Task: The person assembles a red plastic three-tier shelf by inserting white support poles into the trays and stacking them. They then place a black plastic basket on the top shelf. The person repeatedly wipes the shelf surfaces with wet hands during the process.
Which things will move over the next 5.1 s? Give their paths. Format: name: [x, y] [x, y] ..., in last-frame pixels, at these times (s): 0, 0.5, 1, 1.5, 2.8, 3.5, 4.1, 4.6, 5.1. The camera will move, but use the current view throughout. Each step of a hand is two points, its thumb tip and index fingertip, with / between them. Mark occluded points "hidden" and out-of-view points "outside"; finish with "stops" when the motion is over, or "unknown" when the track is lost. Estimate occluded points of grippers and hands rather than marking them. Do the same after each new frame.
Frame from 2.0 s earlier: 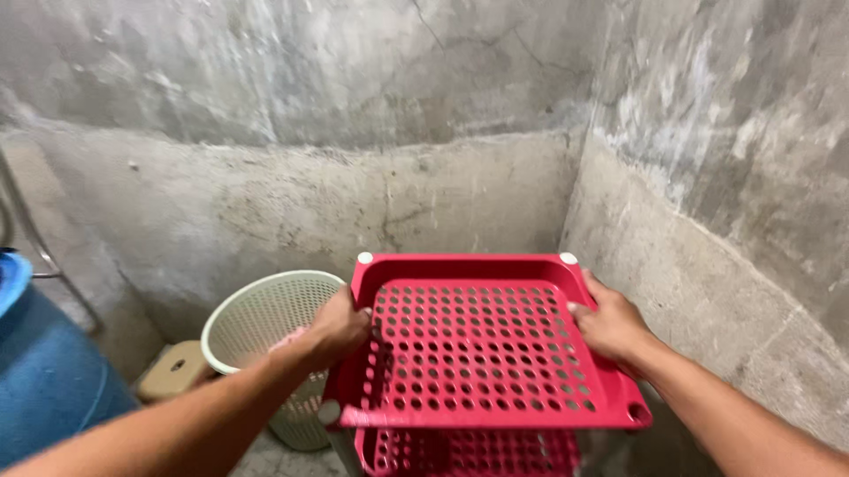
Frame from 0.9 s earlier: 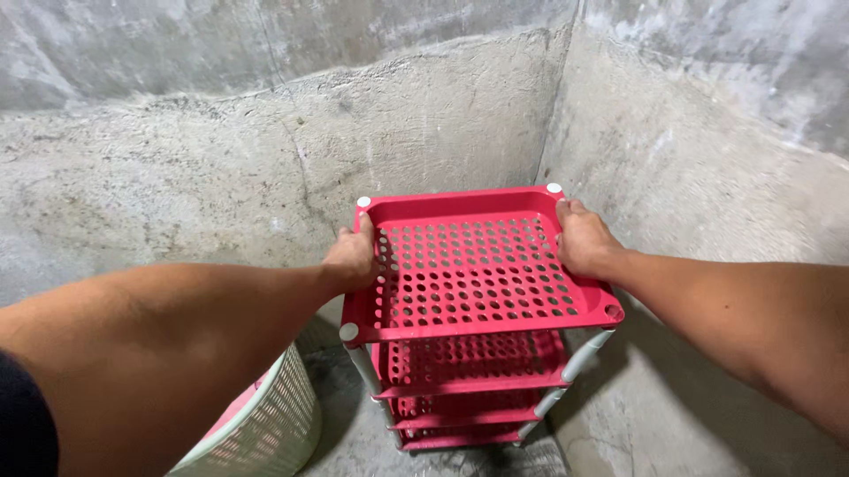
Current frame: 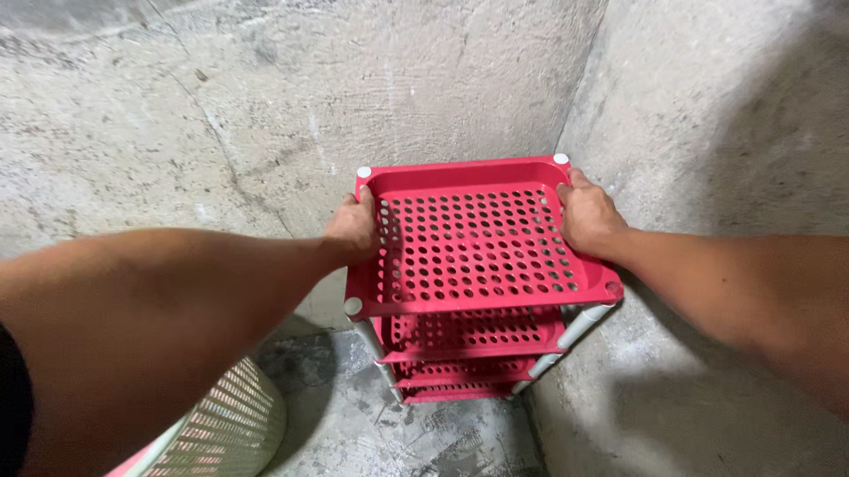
left hand: [372, 232]/[359, 185] [373, 224]/[362, 188] [379, 240]/[361, 191] [397, 233]/[373, 188] [488, 251]/[461, 215] [471, 216]/[439, 185] [424, 114]/outside unknown
right hand: [568, 212]/[563, 193] [564, 212]/[559, 199] [542, 209]/[551, 189] [534, 214]/[554, 184] [485, 244]/[499, 202] [481, 212]/[497, 176] [443, 105]/outside unknown

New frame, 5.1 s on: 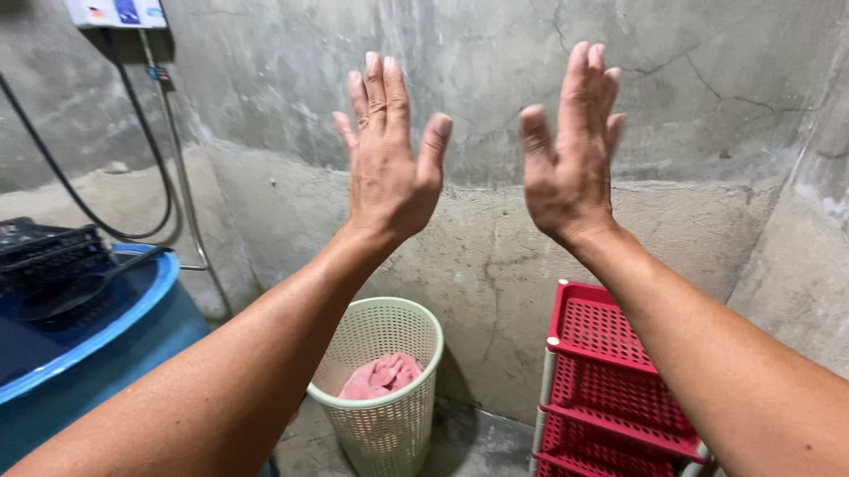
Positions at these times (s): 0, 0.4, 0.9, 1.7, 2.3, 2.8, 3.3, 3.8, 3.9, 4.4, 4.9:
black perforated plastic tray: [46, 245] [46, 245] [46, 245] [46, 245] [46, 245] [46, 245] [46, 245] [46, 245] [46, 245] [46, 245] [10, 243]
left hand: [442, 116]/[381, 59] [186, 103]/[272, 89] outside/[66, 103] outside outside outside outside outside outside outside outside
right hand: [528, 114]/[590, 46] [593, 76]/[479, 49] [381, 81]/[262, 43] [153, 99]/[46, 79] [92, 106]/[2, 96] [44, 95]/outside outside outside outside outside/[16, 227] outside/[13, 249]

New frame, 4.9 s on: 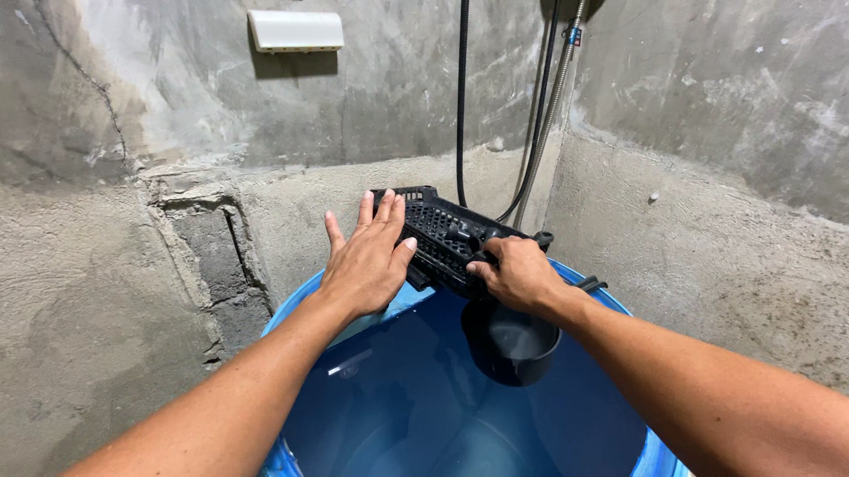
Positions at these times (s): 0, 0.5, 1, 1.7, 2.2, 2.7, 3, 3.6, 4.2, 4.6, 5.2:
black perforated plastic tray: [444, 236] [444, 238] [444, 229] [465, 228] [548, 237] [702, 271] outside outside hidden hidden outside
bunch of small black plastic feet: [467, 236] [471, 234] [472, 226] [496, 227] [592, 250] [767, 299] outside outside hidden hidden hidden
left hand: [410, 243]/[395, 196] [405, 253]/[389, 205] [392, 265]/[375, 215] [423, 265]/[403, 207] [518, 283]/[509, 207] [696, 335]/[703, 307] outside outside unknown
right hand: [468, 267]/[490, 265] [474, 265]/[496, 257] [475, 260]/[491, 246] [517, 281]/[535, 266] [660, 327]/[682, 301] outside outside unknown

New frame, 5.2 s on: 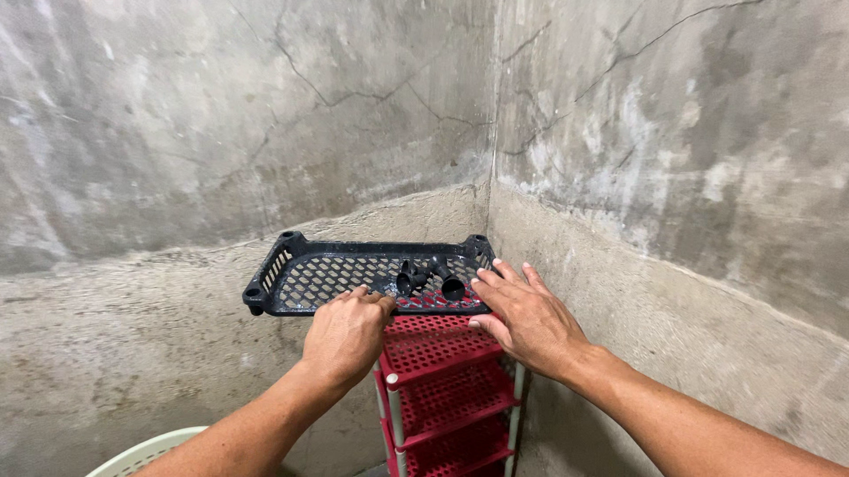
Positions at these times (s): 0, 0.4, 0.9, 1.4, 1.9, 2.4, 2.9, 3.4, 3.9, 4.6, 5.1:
black perforated plastic tray: [369, 277] [401, 264] [408, 260] [419, 252] [421, 255] [416, 263] [407, 260] [404, 265] [403, 262] [389, 269] [394, 272]
bunch of small black plastic feet: [430, 277] [443, 260] [446, 255] [443, 247] [442, 259] [435, 259] [428, 259] [427, 255] [430, 253] [468, 257] [468, 320]
left hand: [381, 317]/[383, 314] [402, 295]/[408, 292] [416, 290]/[420, 284] [428, 286]/[429, 275] [433, 287]/[432, 278] [429, 294]/[428, 287] [420, 292]/[420, 285] [415, 295]/[415, 290] [415, 296]/[414, 289] [400, 299]/[399, 294] [395, 298]/[401, 294]
right hand: [476, 324]/[478, 284] [473, 287]/[477, 262] [467, 261]/[471, 245] [439, 261]/[434, 233] [443, 270]/[430, 253] [440, 268]/[426, 255] [436, 266]/[428, 263] [438, 259]/[425, 255] [440, 255]/[428, 252] [475, 261]/[466, 257] [478, 323]/[470, 323]

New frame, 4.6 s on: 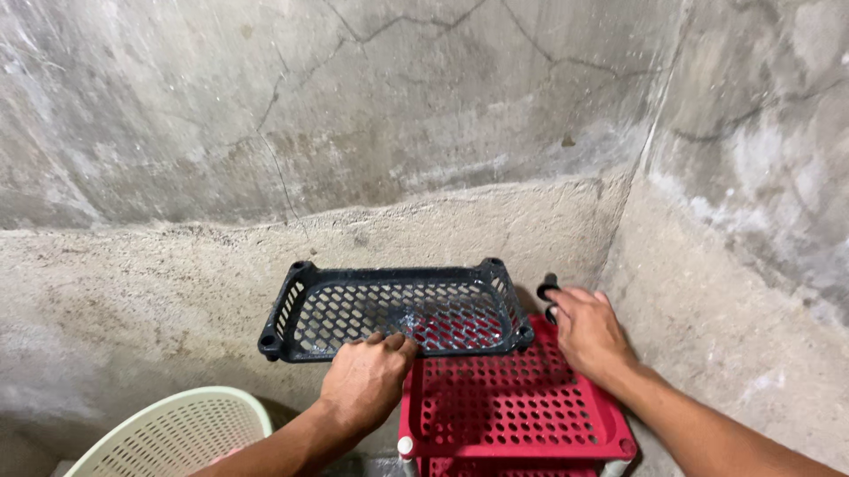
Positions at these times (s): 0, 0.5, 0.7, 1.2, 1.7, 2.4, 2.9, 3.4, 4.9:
black perforated plastic tray: [395, 311] [407, 314] [413, 313] [453, 321] [477, 322] [492, 374] [508, 375] [515, 372] [507, 372]
bunch of small black plastic feet: [549, 297] [536, 376] [531, 375] [555, 363] [571, 351] [575, 322] [546, 335] [527, 354] [479, 334]
left hand: [399, 370]/[402, 358] [393, 365]/[409, 354] [401, 361]/[413, 351] [451, 344]/[445, 337] [451, 316]/[461, 309] [466, 398]/[472, 386] [501, 408]/[511, 400] [484, 378]/[508, 380] [454, 321]/[507, 332]
right hand: [560, 309]/[547, 294] [551, 387]/[539, 380] [548, 388]/[533, 378] [566, 375]/[554, 361] [581, 364]/[570, 348] [584, 337]/[573, 320] [557, 348]/[547, 336] [536, 363]/[528, 353] [481, 343]/[477, 323]

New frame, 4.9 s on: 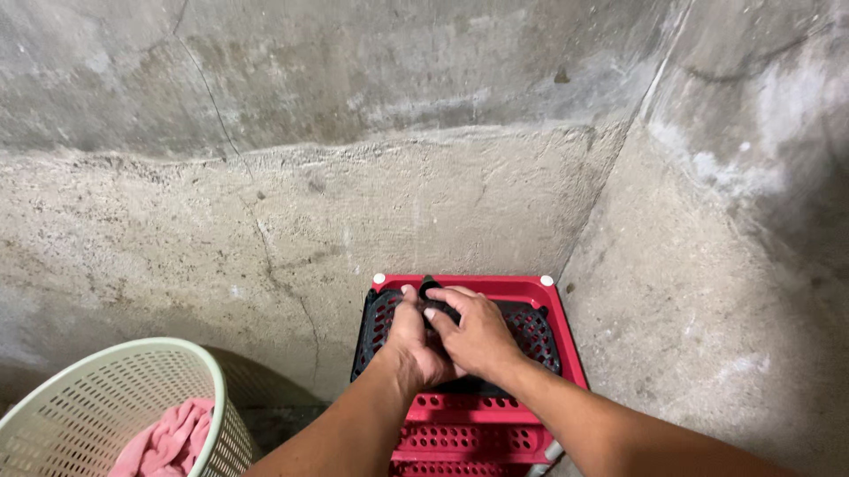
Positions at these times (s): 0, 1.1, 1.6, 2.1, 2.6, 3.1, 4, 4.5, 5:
bunch of small black plastic feet: [432, 302] [418, 321] hidden hidden hidden hidden [393, 311] [371, 336] [337, 359]
small black plastic foot: hidden [468, 274] [544, 307] [547, 299] [545, 303] [539, 304] [528, 307] stops
small black plastic foot: hidden hidden hidden hidden hidden hidden [400, 284] [391, 282] [373, 288]
left hand: [407, 287]/[466, 302] [423, 302]/[422, 295] [414, 324]/[425, 311] [427, 317]/[432, 308] [429, 318]/[433, 309] [425, 312]/[425, 306] [390, 279]/[398, 285] [356, 298]/[367, 311] [329, 327]/[333, 334]
right hand: [431, 312]/[430, 290] [462, 284]/[475, 282] [548, 316]/[550, 311] [552, 304]/[551, 299] [550, 309]/[547, 310] [524, 304]/[541, 288] [397, 290]/[391, 263] [384, 294]/[386, 274] [367, 298]/[364, 272]

